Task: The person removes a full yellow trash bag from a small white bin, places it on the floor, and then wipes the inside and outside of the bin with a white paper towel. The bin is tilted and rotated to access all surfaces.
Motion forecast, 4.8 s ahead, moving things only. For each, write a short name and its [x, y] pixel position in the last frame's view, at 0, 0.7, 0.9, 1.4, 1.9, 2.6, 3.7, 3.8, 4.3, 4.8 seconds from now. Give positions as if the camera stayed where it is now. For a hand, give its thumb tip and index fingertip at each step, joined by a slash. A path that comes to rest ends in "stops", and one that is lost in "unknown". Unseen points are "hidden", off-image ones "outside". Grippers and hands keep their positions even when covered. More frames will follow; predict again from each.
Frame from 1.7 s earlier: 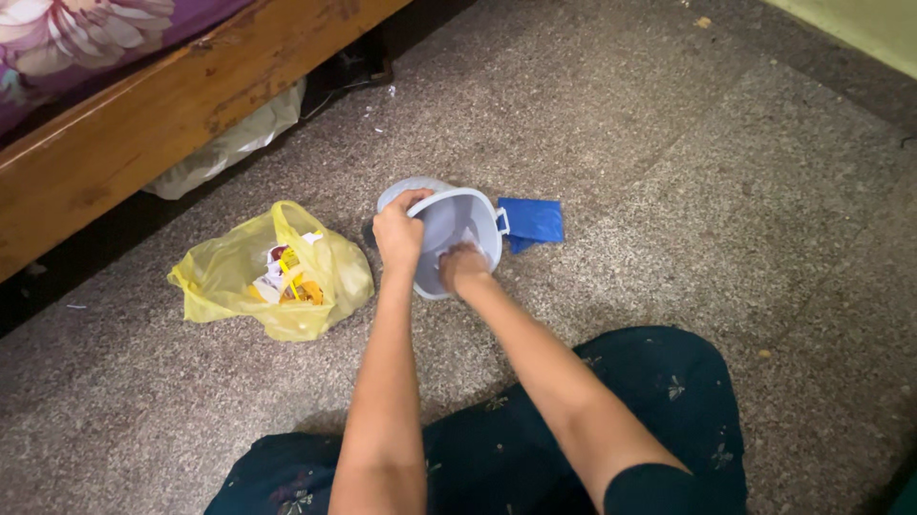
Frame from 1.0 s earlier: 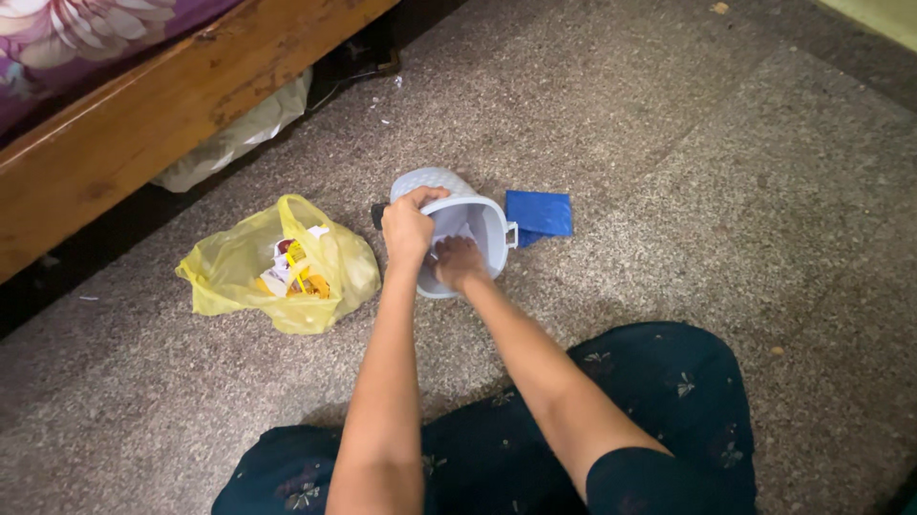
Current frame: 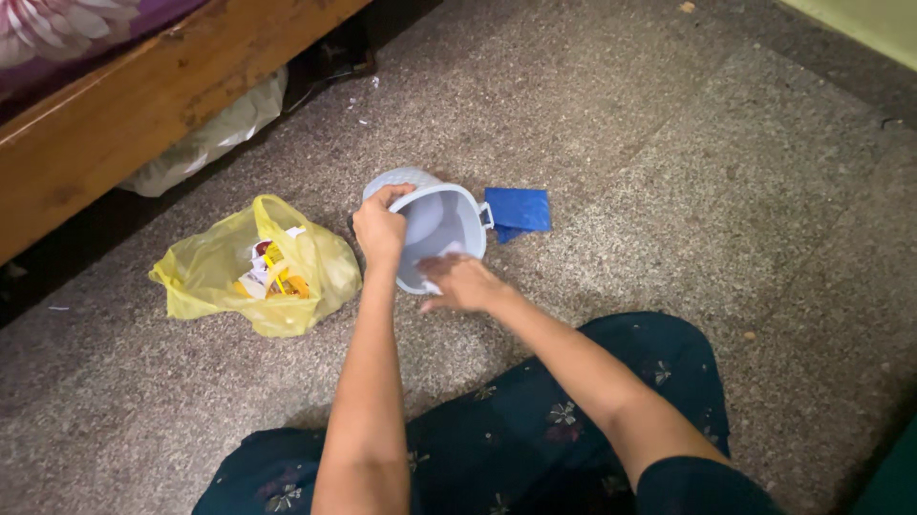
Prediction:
white paper towel: [441, 263] [435, 266] [403, 273] [453, 243] [441, 239] [422, 236] [427, 242] [425, 251] [435, 262] [448, 257]
left hand: [392, 210]/[405, 186] [396, 219]/[412, 186] [396, 221]/[408, 174] [411, 212]/[432, 184] [400, 210]/[422, 180] [405, 205]/[427, 180] [392, 203]/[409, 180] [397, 204]/[415, 180] [402, 210]/[415, 185] [406, 207]/[420, 179]
right hand: [424, 309]/[419, 269] [437, 294]/[419, 266] [401, 282]/[400, 272] [435, 276]/[441, 251] [423, 267]/[433, 244] [407, 255]/[418, 234] [408, 262]/[414, 247] [409, 263]/[408, 254] [419, 283]/[422, 263] [430, 277]/[431, 256]

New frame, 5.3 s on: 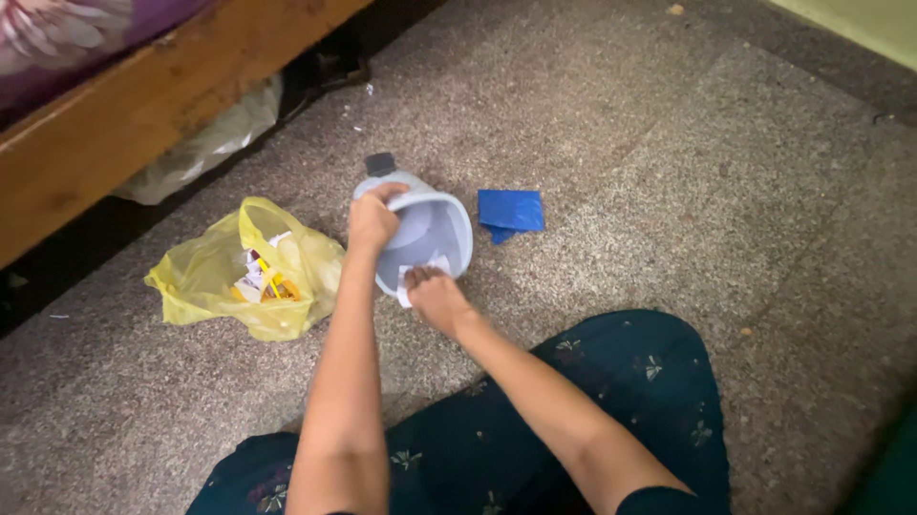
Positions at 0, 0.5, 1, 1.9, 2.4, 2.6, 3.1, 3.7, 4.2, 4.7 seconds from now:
white paper towel: [420, 276] [398, 280] [418, 279] [441, 261] [443, 255] [407, 280] [406, 275] [399, 274] [412, 261] [410, 261]
left hand: [389, 211]/[405, 188] [391, 213]/[409, 179] [402, 217]/[422, 188] [405, 216]/[420, 187] [408, 216]/[418, 187] [404, 215]/[419, 189] [428, 196]/[417, 190] [417, 189]/[410, 188] [439, 209]/[423, 193] [433, 213]/[421, 190]
right hand: [422, 293]/[415, 273] [389, 280]/[393, 273] [404, 283]/[409, 280] [428, 285]/[430, 267] [434, 279]/[430, 267] [404, 283]/[417, 294] [397, 280]/[405, 284] [397, 278]/[412, 284] [396, 274]/[393, 265] [395, 281]/[401, 278]

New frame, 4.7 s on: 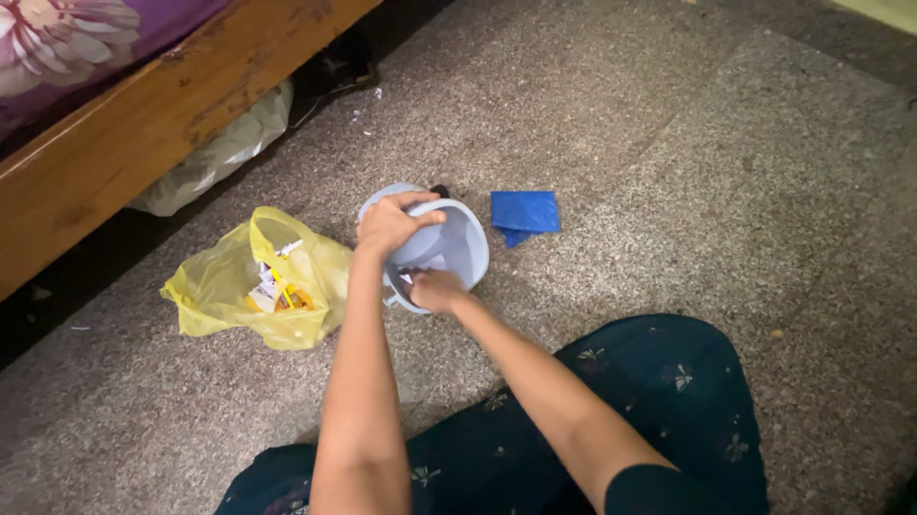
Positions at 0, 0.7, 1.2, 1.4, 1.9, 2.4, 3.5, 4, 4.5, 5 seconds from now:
small white plastic pedal bin: [428, 248] [427, 244] [430, 251] [447, 247] stops
white paper towel: [423, 269] [454, 258] [452, 277] [413, 290] [447, 280] [451, 236] [449, 232] [458, 222] [439, 244] [433, 251]
left hand: [445, 220]/[433, 197] [442, 209]/[427, 198] [455, 233]/[436, 205] [424, 228]/[419, 186] [416, 221]/[432, 192] [418, 214]/[431, 187] stops
right hand: [408, 289]/[414, 285] [439, 288]/[440, 263] [445, 304]/[435, 285] [419, 305]/[420, 295] [440, 296]/[453, 282] [448, 259]/[436, 251] [443, 250]/[432, 247] [450, 252]/[441, 242] [441, 258]/[431, 246] [445, 258]/[435, 249]

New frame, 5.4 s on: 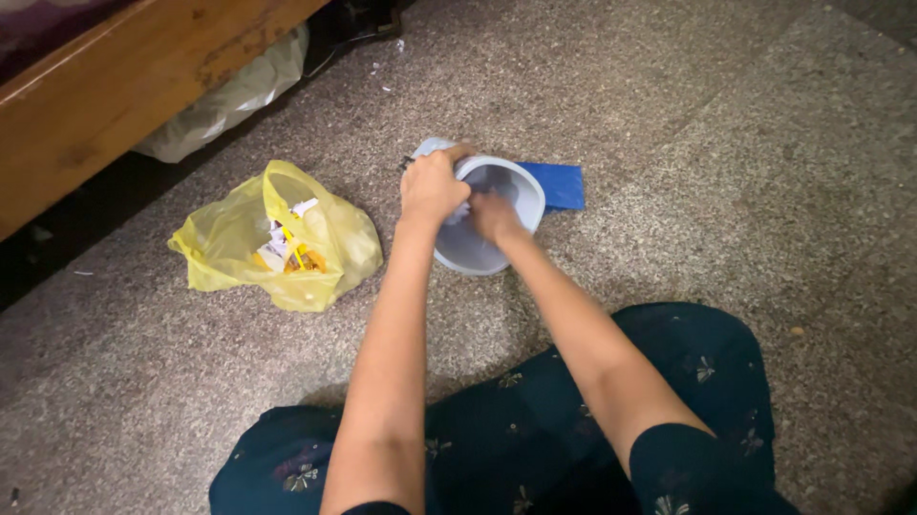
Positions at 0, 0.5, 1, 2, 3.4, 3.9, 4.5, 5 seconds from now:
small white plastic pedal bin: [479, 209] [477, 210] [480, 204] [458, 205] [464, 208] [459, 201] [459, 188] [453, 188]
white paper towel: [460, 212] [462, 213] [463, 215] [478, 230] [454, 244] [469, 238] [433, 238] [430, 243]
left hand: [456, 183]/[472, 150] [458, 183]/[474, 151] [459, 179]/[475, 148] [433, 197]/[447, 157] [436, 183]/[447, 158] [424, 175]/[430, 150] [409, 188]/[411, 150] [407, 186]/[410, 133]
right hand: [473, 210]/[471, 205] [477, 194]/[466, 182] [471, 223]/[465, 215] [486, 229]/[475, 226] [469, 247]/[463, 238] [467, 262]/[449, 244] [442, 257]/[438, 242] [448, 252]/[426, 233]

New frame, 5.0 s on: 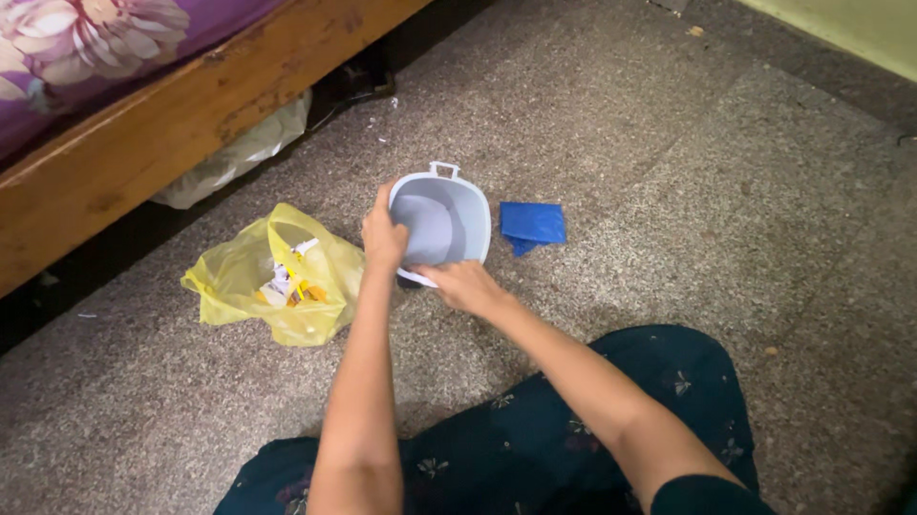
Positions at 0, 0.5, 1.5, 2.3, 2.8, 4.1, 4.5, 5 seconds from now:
small white plastic pedal bin: [437, 227] [450, 249] [447, 242] [419, 243] [431, 239] [442, 237] [457, 236] [423, 241]
white paper towel: [418, 278] [436, 254] [426, 231] [401, 236] [411, 238] [422, 256] [416, 254] [395, 262]
left hand: [396, 227]/[398, 180] [411, 232]/[425, 194] [415, 205]/[436, 182] [376, 222]/[394, 191] [389, 215]/[401, 187] [405, 205]/[421, 182] [425, 200]/[443, 180] [380, 217]/[398, 186]
right hand: [435, 285]/[414, 268] [449, 256]/[445, 252] [424, 244]/[401, 235] [404, 255]/[399, 250] [419, 261]/[401, 256] [435, 263]/[431, 263] [410, 257]/[401, 247] [412, 266]/[384, 258]

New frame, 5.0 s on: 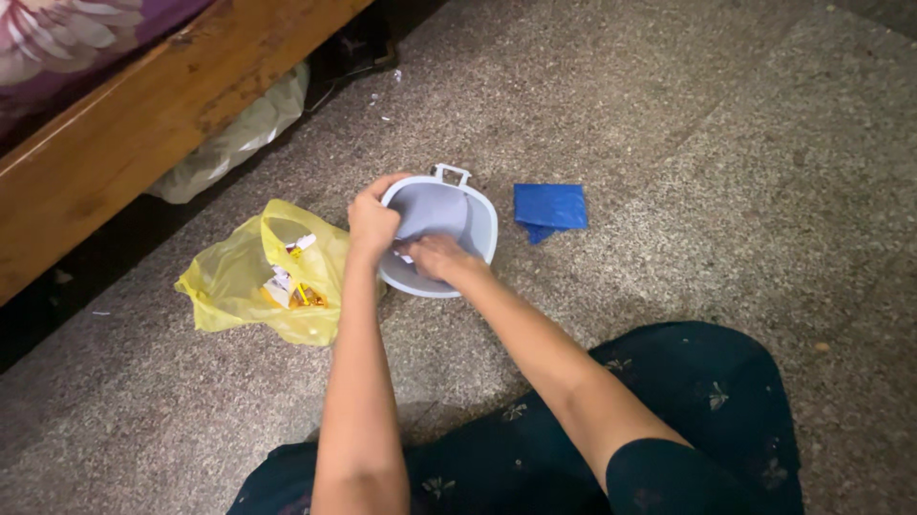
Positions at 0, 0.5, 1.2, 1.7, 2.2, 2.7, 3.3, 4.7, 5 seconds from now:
small white plastic pedal bin: [436, 236] [456, 245] [455, 240] [440, 229] [449, 253] [452, 267] [455, 260] stops
white paper towel: [408, 255] [451, 210] [460, 210] [453, 209] [430, 254] [438, 231] [445, 255] [452, 229] [425, 259]
left hand: [388, 211]/[406, 175] [416, 215]/[428, 183] [408, 214]/[425, 180] [390, 225]/[396, 184] [415, 220]/[371, 188] [423, 239]/[421, 201] [407, 239]/[427, 205] stops
right hand: [427, 259]/[397, 250] [439, 250]/[436, 239] [460, 233]/[473, 203] [454, 232]/[462, 216] [420, 276]/[414, 269] [440, 255]/[430, 245] [439, 273]/[439, 275] [450, 245]/[440, 224] [430, 266]/[420, 258]

